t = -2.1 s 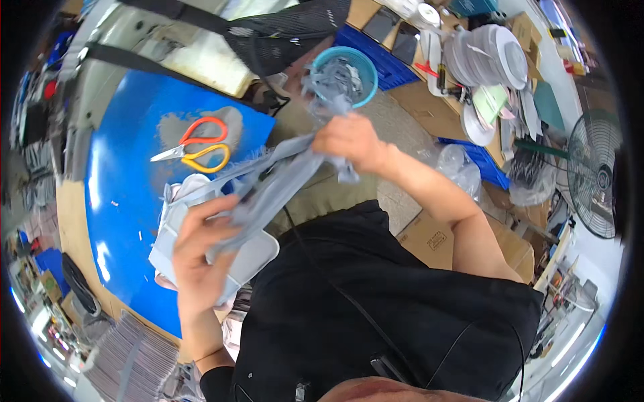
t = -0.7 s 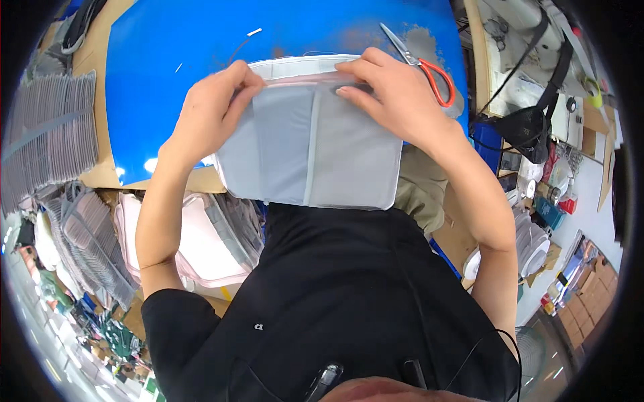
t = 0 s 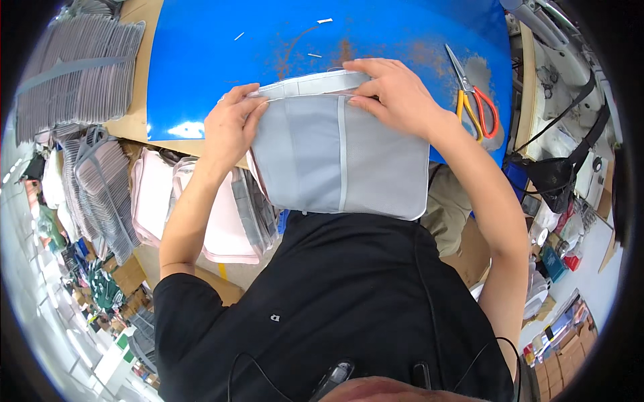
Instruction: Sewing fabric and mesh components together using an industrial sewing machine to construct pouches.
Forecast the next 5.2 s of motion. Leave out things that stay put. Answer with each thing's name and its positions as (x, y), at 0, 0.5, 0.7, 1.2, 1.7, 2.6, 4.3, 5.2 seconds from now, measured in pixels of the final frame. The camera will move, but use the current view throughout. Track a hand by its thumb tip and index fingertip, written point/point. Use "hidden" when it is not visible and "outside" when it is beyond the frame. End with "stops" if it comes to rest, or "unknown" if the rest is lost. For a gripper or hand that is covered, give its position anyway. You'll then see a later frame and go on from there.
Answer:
gray mesh and pink fabric pouch: (337, 146) (329, 144) (324, 139) (355, 122) (395, 125) (426, 83) (430, 20) (504, 2)
left hand: (262, 107)/(261, 105) (247, 110)/(244, 109) (253, 86)/(253, 84) (284, 50)/(283, 49) (332, 25)/(317, 28) outside unknown
right hand: (356, 100)/(356, 94) (348, 94)/(350, 87) (361, 91)/(365, 82) (414, 88)/(417, 87) (451, 108)/(468, 115) (478, 110)/(469, 95) (520, 27)/(502, 20) (503, 37)/(507, 35)

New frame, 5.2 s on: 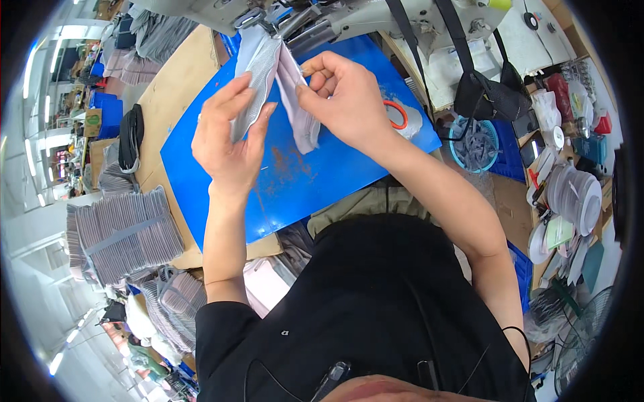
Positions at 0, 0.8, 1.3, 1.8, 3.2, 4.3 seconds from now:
gray mesh and pink fabric pouch: (268, 80) (242, 62) (255, 73) (225, 80) (251, 80) (274, 91)
left hand: (264, 101)/(247, 91) (281, 73)/(285, 69) (291, 103)/(279, 90) (283, 116)/(300, 97) (244, 95)/(271, 52) (318, 127)/(309, 91)
right hand: (293, 94)/(305, 78) (285, 54)/(283, 57) (277, 51)/(276, 57) (277, 70)/(281, 66) (284, 60)/(282, 54) (308, 100)/(300, 78)

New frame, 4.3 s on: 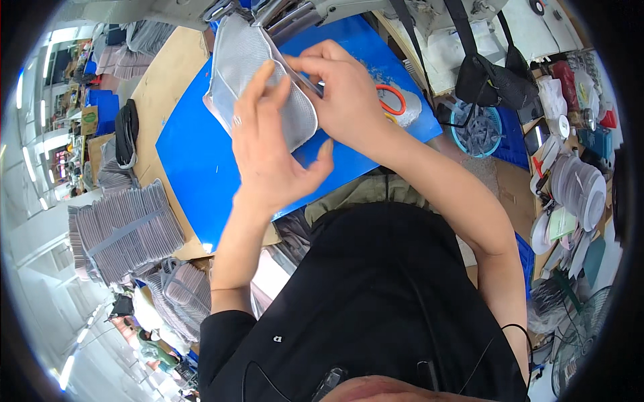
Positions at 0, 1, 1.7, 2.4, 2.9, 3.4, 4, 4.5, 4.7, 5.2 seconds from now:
gray mesh and pink fabric pouch: (257, 80) (214, 73) (234, 77) (227, 106) (222, 121) (251, 124) (289, 103) (262, 124) (243, 108) (213, 70)
left hand: (306, 117)/(293, 79) (269, 76)/(275, 58) (263, 114)/(277, 83) (190, 83)/(239, 45) (194, 87)/(238, 45) (252, 87)/(258, 49) (323, 123)/(300, 92) (327, 168)/(337, 158) (327, 158)/(326, 134) (279, 95)/(278, 75)
right hand: (296, 87)/(285, 65) (271, 57)/(265, 56) (269, 53)/(273, 44) (279, 66)/(270, 54) (267, 49)/(266, 45) (268, 49)/(267, 41) (351, 142)/(334, 112) (341, 150)/(326, 133) (326, 132)/(312, 118) (278, 77)/(268, 68)

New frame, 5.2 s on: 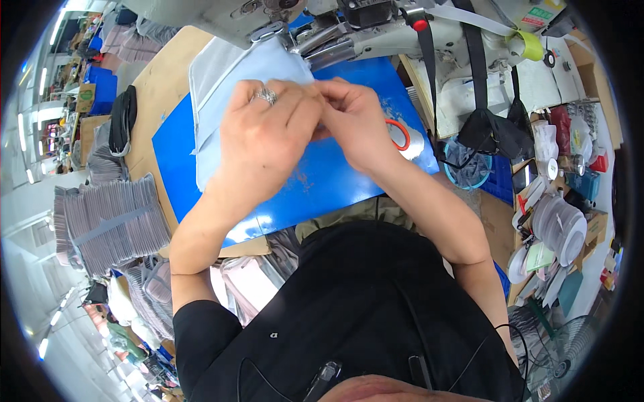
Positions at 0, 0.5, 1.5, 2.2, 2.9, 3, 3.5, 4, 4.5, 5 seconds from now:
gray mesh and pink fabric pouch: (241, 85) (273, 85) (248, 95) (245, 93) (223, 96) (219, 106) (233, 127) (235, 132) (289, 101) (253, 98)
left hand: (305, 125)/(309, 106) (256, 111)/(254, 63) (227, 106)/(267, 72) (213, 103)/(266, 75) (217, 101)/(264, 64) (232, 114)/(267, 69) (284, 120)/(284, 83) (309, 94)/(301, 73) (314, 138)/(308, 122) (306, 113)/(310, 107)
right hand: (304, 104)/(294, 92) (287, 71)/(290, 66) (292, 83)/(294, 79) (305, 87)/(302, 69) (296, 72)/(295, 67) (297, 71)/(296, 65) (299, 68)/(300, 66) (301, 76)/(304, 70) (339, 128)/(333, 110) (313, 104)/(302, 92)

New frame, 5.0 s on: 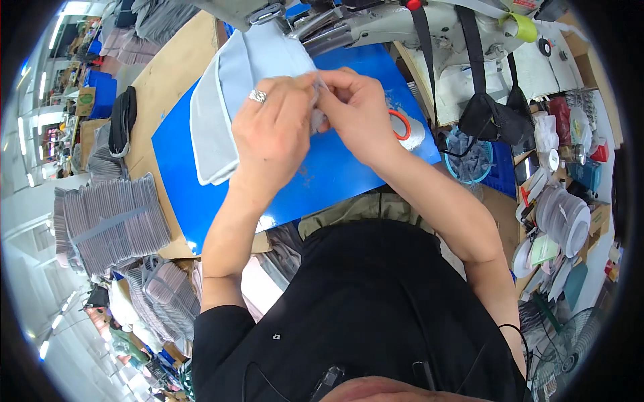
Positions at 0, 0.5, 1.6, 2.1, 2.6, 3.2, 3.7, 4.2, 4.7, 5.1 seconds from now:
gray mesh and pink fabric pouch: (252, 85) (273, 58) (224, 94) (233, 92) (195, 102) (208, 130) (252, 149) (303, 115) (289, 137) (275, 125)
left hand: (305, 100)/(308, 92) (290, 65)/(290, 60) (242, 97)/(289, 60) (236, 101)/(284, 69) (235, 74)/(275, 45) (269, 81)/(269, 55) (289, 87)/(286, 49) (296, 85)/(287, 61) (224, 136)/(215, 123) (204, 124)/(196, 113)
right hand: (312, 92)/(301, 80) (295, 62)/(294, 57) (297, 87)/(297, 61) (302, 78)/(297, 61) (295, 65)/(297, 61) (296, 53)/(296, 53) (297, 68)/(294, 61) (303, 74)/(308, 62) (310, 87)/(297, 56) (310, 65)/(292, 55)

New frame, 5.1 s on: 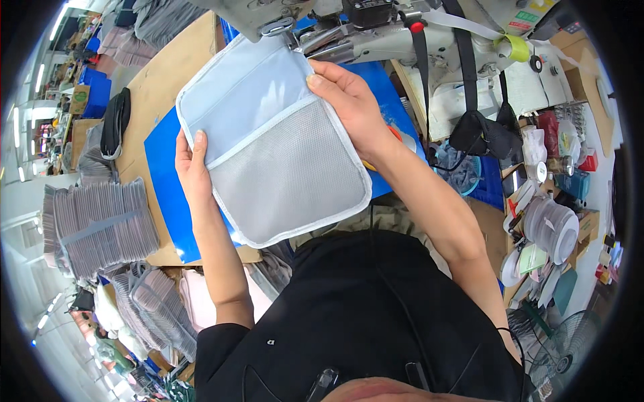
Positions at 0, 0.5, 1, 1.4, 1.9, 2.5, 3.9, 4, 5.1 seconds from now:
gray mesh and pink fabric pouch: (272, 136) (270, 126) (269, 133) (265, 135) (243, 96) (249, 76) (267, 122) (268, 122) hidden
scissors with red and yellow handles: (382, 146) (382, 146) (382, 146) (382, 146) (382, 146) (382, 146) (328, 117) (329, 107) (378, 133)
left hand: (201, 130)/(193, 119) (195, 124)/(194, 110) (212, 166)/(201, 143) (202, 169)/(190, 145) (179, 113)/(177, 96) (196, 98)/(193, 78) (236, 153)/(227, 139) (235, 151)/(227, 136) (79, 226)/(80, 230)
right hand: (311, 78)/(293, 67) (412, 24)/(391, 28) (337, 141)/(336, 121) (342, 141)/(328, 126) (325, 76)/(305, 69) unknown

